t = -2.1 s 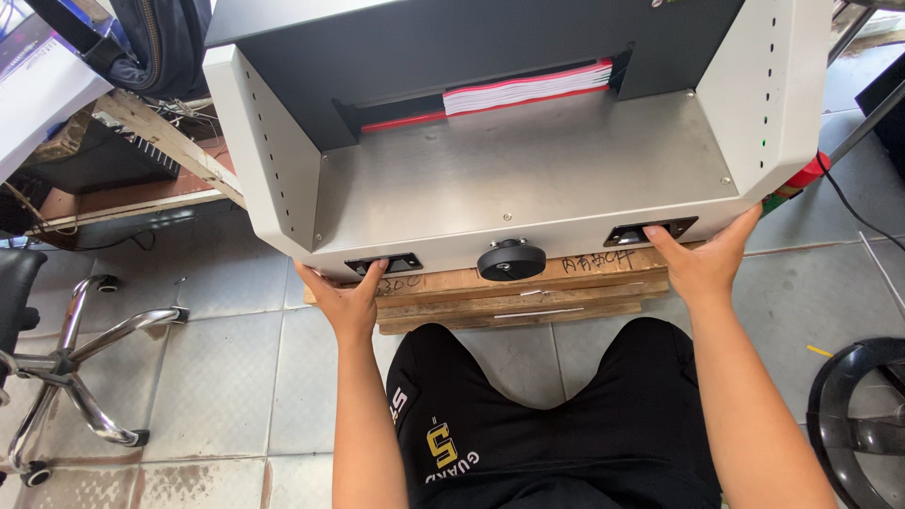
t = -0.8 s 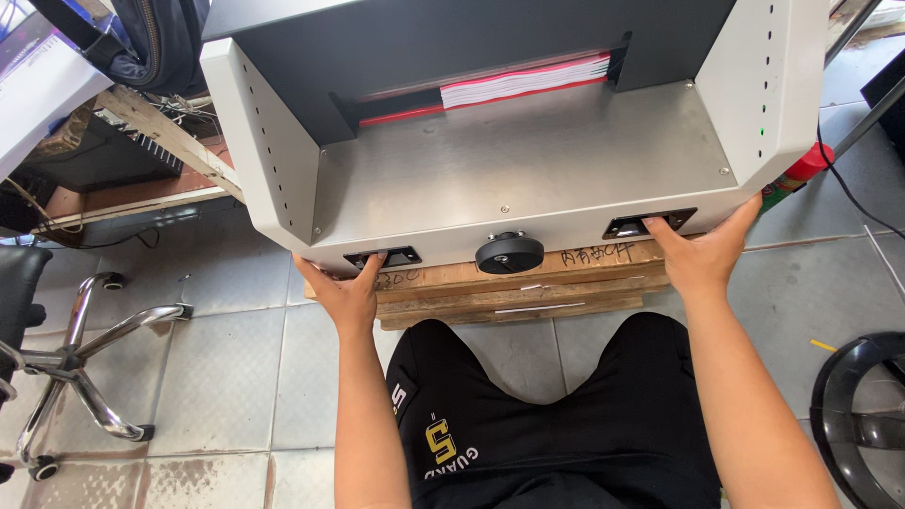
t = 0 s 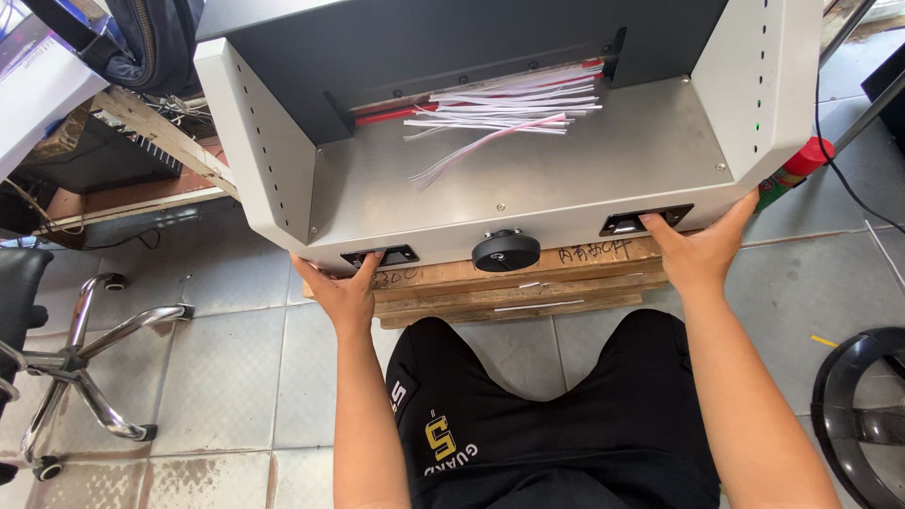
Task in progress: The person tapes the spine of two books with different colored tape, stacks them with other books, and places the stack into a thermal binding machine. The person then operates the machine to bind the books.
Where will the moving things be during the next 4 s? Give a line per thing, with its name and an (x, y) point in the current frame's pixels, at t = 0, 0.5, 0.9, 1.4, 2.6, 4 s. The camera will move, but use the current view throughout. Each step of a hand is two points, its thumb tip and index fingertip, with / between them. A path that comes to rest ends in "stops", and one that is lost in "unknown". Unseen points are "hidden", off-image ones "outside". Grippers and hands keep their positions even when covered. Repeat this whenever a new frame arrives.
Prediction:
left hand: (381, 242)/(296, 225) (381, 243)/(297, 226) (381, 241)/(296, 225) (381, 242)/(296, 226) (381, 242)/(298, 227) (264, 229)/(311, 227)
right hand: (645, 214)/(735, 177) (646, 215)/(732, 177) (645, 215)/(732, 178) (646, 214)/(734, 176) (647, 213)/(734, 174) (547, 24)/(542, 42)

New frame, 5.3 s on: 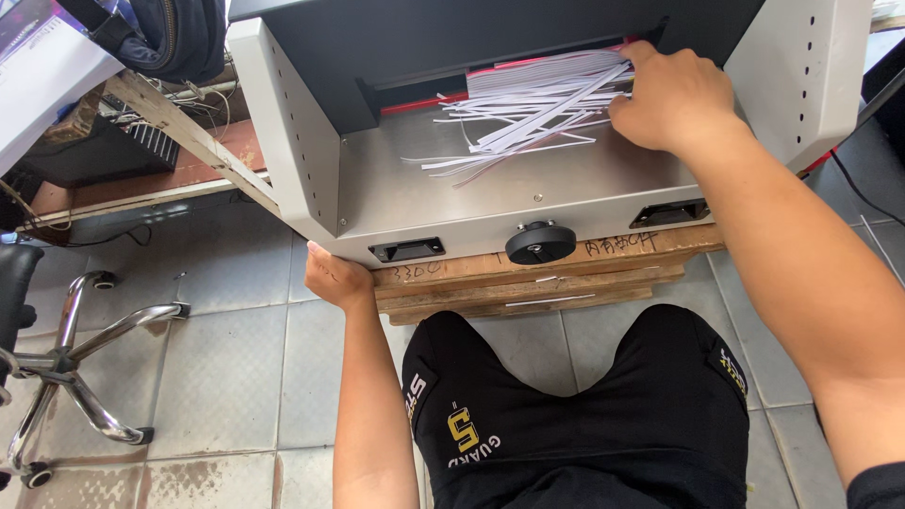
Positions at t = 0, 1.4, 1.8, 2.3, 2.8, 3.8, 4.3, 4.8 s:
bunch of white paper strips: (540, 113) (531, 133) (524, 137) (546, 143) (581, 148) outside hidden hidden
left hand: (295, 226)/(331, 222) (297, 227)/(331, 221) (297, 228)/(331, 225) (297, 227)/(332, 224) (299, 229)/(331, 224) (306, 229)/(319, 258) (297, 247)/(317, 273) (317, 252)/(329, 259)
right hand: (617, 98)/(630, 39) (603, 102)/(611, 68) (569, 168)/(596, 102) (598, 150)/(608, 137) (596, 214)/(600, 126) (889, 72)/(879, 63) (726, 110)/(733, 102) unknown

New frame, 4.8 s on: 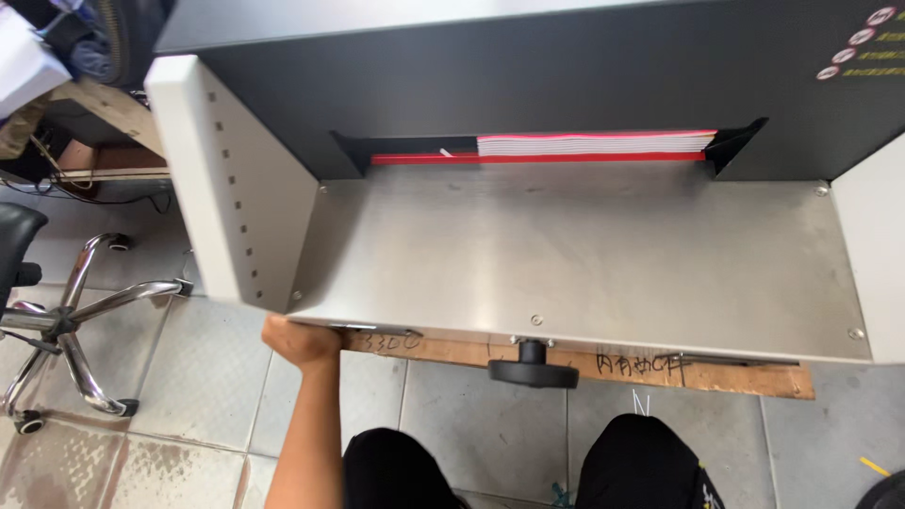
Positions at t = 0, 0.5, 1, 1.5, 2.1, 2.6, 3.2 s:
left hand: (292, 290)/(309, 294) (280, 287)/(316, 275) (279, 287)/(319, 278) (272, 283)/(314, 279) (295, 334)/(320, 344) (530, 149)/(456, 165) (531, 126)/(476, 145)

